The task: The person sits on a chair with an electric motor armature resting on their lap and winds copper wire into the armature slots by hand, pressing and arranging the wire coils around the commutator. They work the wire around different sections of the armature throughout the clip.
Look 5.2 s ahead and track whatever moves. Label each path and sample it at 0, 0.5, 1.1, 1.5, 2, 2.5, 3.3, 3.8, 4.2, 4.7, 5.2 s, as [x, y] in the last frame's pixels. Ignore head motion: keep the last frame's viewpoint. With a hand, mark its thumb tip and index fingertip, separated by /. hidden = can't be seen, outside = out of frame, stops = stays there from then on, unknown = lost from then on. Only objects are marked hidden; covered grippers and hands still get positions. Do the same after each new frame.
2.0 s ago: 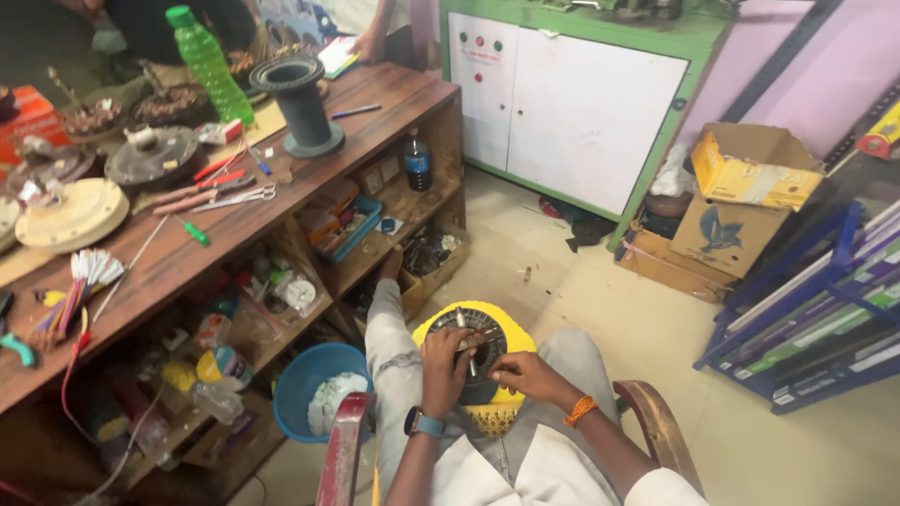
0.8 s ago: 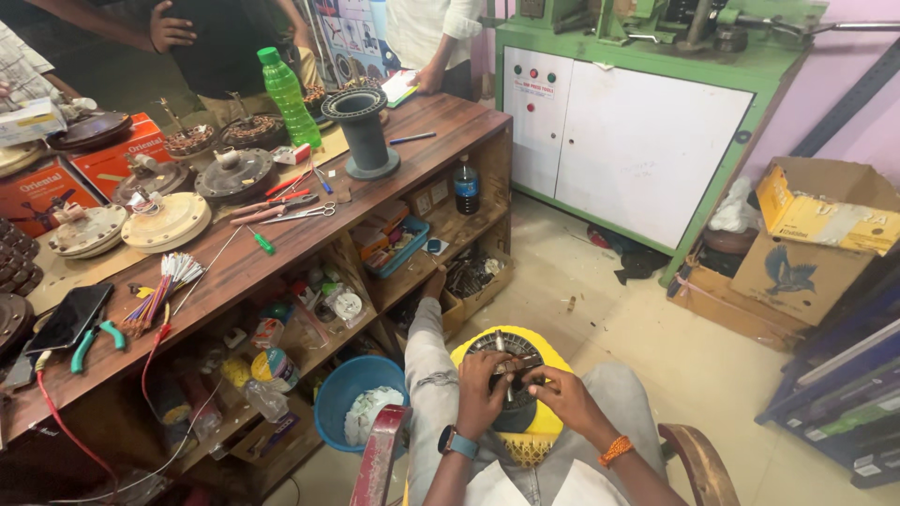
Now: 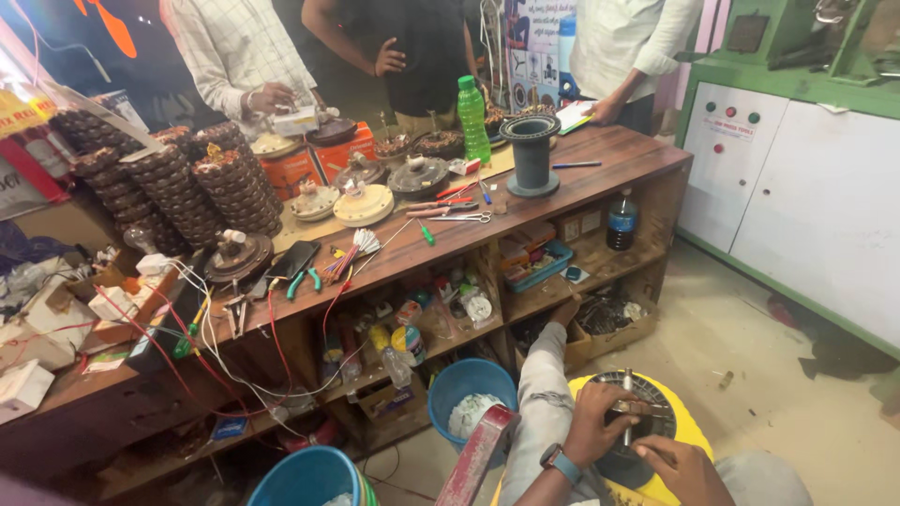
right hand: [638, 451]/[641, 445] [636, 444]/[636, 437] [642, 448]/[640, 438] [642, 446]/[644, 439] [638, 449]/[643, 443] [643, 459]/[646, 453] [640, 458]/[641, 451] [638, 451]/[636, 448] [637, 446]/[637, 444] [652, 448]/[659, 455] [664, 450]/[673, 455]

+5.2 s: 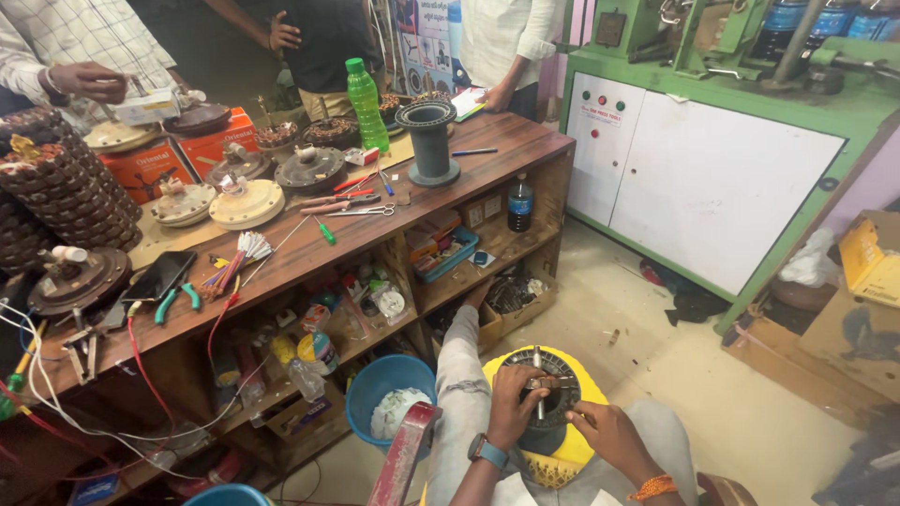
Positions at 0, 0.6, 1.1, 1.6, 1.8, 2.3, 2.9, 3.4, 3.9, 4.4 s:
motor armature with steel shaft: [540, 382] [542, 383] [543, 382] [542, 383] [542, 383] [545, 384] [545, 386] [546, 386] [549, 398] [551, 401]
thin copper wire: hidden hidden hidden hidden hidden hidden hidden hidden [591, 408] [573, 391]
left hand: [547, 392]/[541, 376] [549, 392]/[542, 374] [549, 393]/[543, 375] [547, 393]/[544, 375] [548, 393]/[543, 374] [551, 394]/[545, 375] [552, 399]/[545, 377] [551, 398]/[548, 378] [553, 411]/[551, 390] [557, 414]/[555, 392]
right hand: [569, 415]/[576, 417] [561, 421]/[553, 417] [565, 407]/[566, 422] [533, 431]/[536, 437] [538, 433]/[542, 439] [569, 407]/[558, 405] [566, 411]/[561, 410] [565, 411]/[556, 415] [604, 411]/[597, 416] [576, 379]/[574, 379]

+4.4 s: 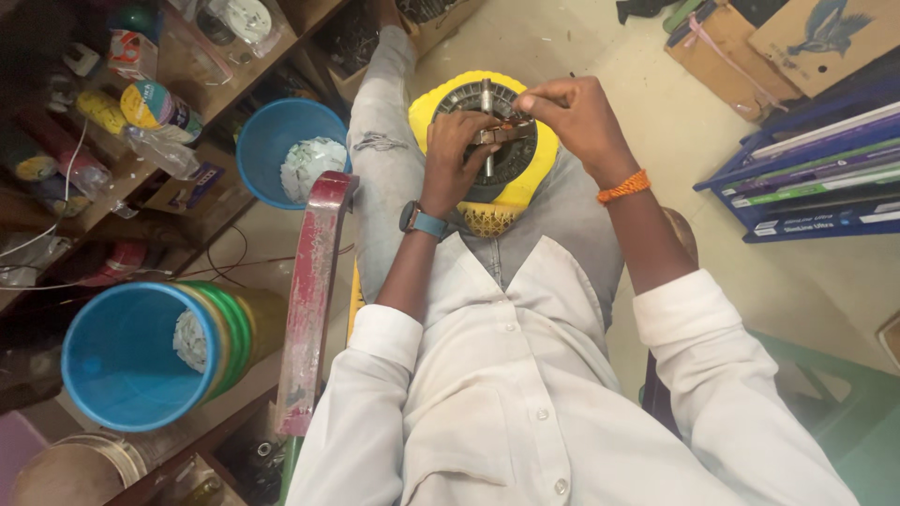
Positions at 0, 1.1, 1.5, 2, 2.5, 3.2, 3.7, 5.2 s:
thin copper wire: [517, 118] [487, 153] [487, 145] [485, 145] [524, 143] [491, 114] [483, 131] [536, 133]
left hand: [495, 148]/[495, 122] [486, 124]/[498, 96] [484, 132]/[498, 106] [483, 128]/[485, 125] [500, 149]/[480, 124] [496, 135]/[477, 103] [481, 126]/[478, 60] [502, 150]/[500, 117]
right hand: [523, 102]/[519, 101] [485, 161]/[493, 160] [489, 154]/[495, 154] [485, 155]/[489, 153] [530, 151]/[530, 148] [497, 105]/[502, 97] [493, 138]/[502, 137] [545, 136]/[548, 137]

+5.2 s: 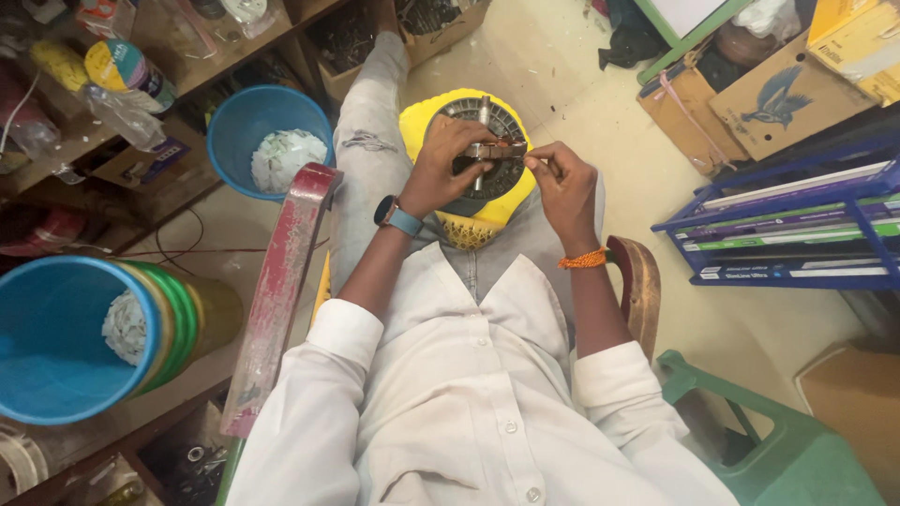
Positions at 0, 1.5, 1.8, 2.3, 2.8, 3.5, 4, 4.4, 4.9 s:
motor armature with steel shaft: [484, 150] [478, 146] [479, 149] [480, 150] [479, 149] [476, 148] [469, 130] [468, 132] [474, 151]
thin copper wire: [520, 157] [472, 122] [476, 157] [505, 172] [498, 135] hidden hidden hidden [464, 174]
left hand: [486, 169]/[488, 136] [479, 134]/[473, 77] [472, 141]/[486, 110] [485, 167]/[489, 137] [488, 164]/[487, 134] [489, 162]/[490, 141] [475, 107]/[469, 80] [477, 135]/[482, 92] [465, 142]/[465, 113]
right hand: [529, 161]/[531, 162] [479, 119]/[491, 113] [476, 166]/[485, 170] [510, 178]/[515, 180] [505, 130]/[511, 126] [502, 122]/[512, 120] [476, 97]/[483, 89] [480, 152]/[485, 152] [461, 184]/[467, 188]

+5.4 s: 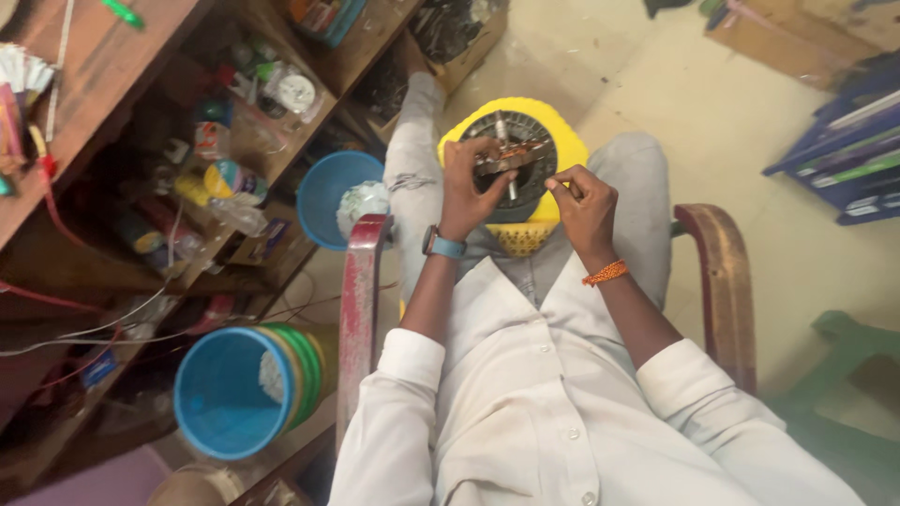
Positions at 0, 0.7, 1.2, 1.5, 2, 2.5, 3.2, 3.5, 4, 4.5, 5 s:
thin copper wire: [543, 179] [518, 136] [501, 134] [506, 163] [516, 190] [566, 142] [506, 121] [511, 148] [513, 193] [559, 181] [534, 117]
left hand: [513, 174]/[494, 142] [518, 170]/[498, 151] [505, 143]/[482, 94] [502, 149]/[487, 90] [509, 163]/[497, 122] [525, 165]/[507, 131] [504, 131]/[480, 80] [505, 147]/[489, 80] [499, 148]/[507, 126] [521, 169]/[515, 136] [524, 164]/[521, 140]
right hand: [548, 183]/[556, 185] [522, 128]/[527, 123] [499, 127]/[506, 122] [512, 171]/[520, 171] [517, 201]/[526, 202] [576, 139]/[585, 136] [502, 112]/[508, 107] [521, 153]/[527, 149] [518, 206]/[519, 207] [572, 183]/[569, 183] [532, 105]/[532, 102]

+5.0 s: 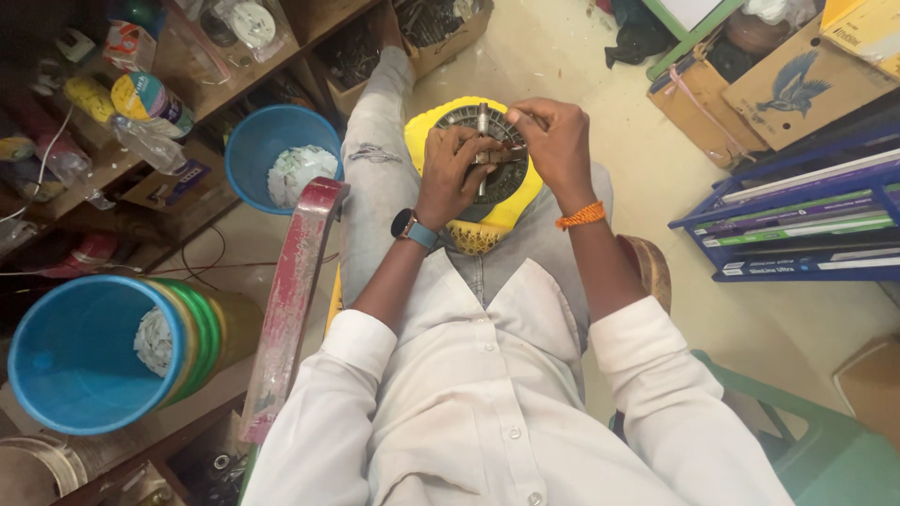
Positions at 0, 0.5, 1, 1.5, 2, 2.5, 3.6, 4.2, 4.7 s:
thin copper wire: [510, 126] [491, 122] [477, 174] [528, 174] [506, 135] [485, 129] [529, 170] [486, 126] [480, 167]
left hand: [492, 168]/[495, 144] [487, 140]/[466, 73] [473, 151]/[493, 123] [492, 173]/[495, 145] [492, 169]/[495, 140] [483, 138]/[476, 91] [491, 170]/[487, 140] [478, 134]/[452, 84] [478, 144]/[481, 95]
right hand: [512, 114]/[512, 111] [492, 109]/[492, 101] [478, 186]/[484, 191] [535, 178]/[543, 180] [508, 128]/[513, 126] [491, 120]/[494, 113] [542, 178]/[541, 171] [492, 117]/[494, 113] [484, 177]/[491, 175]

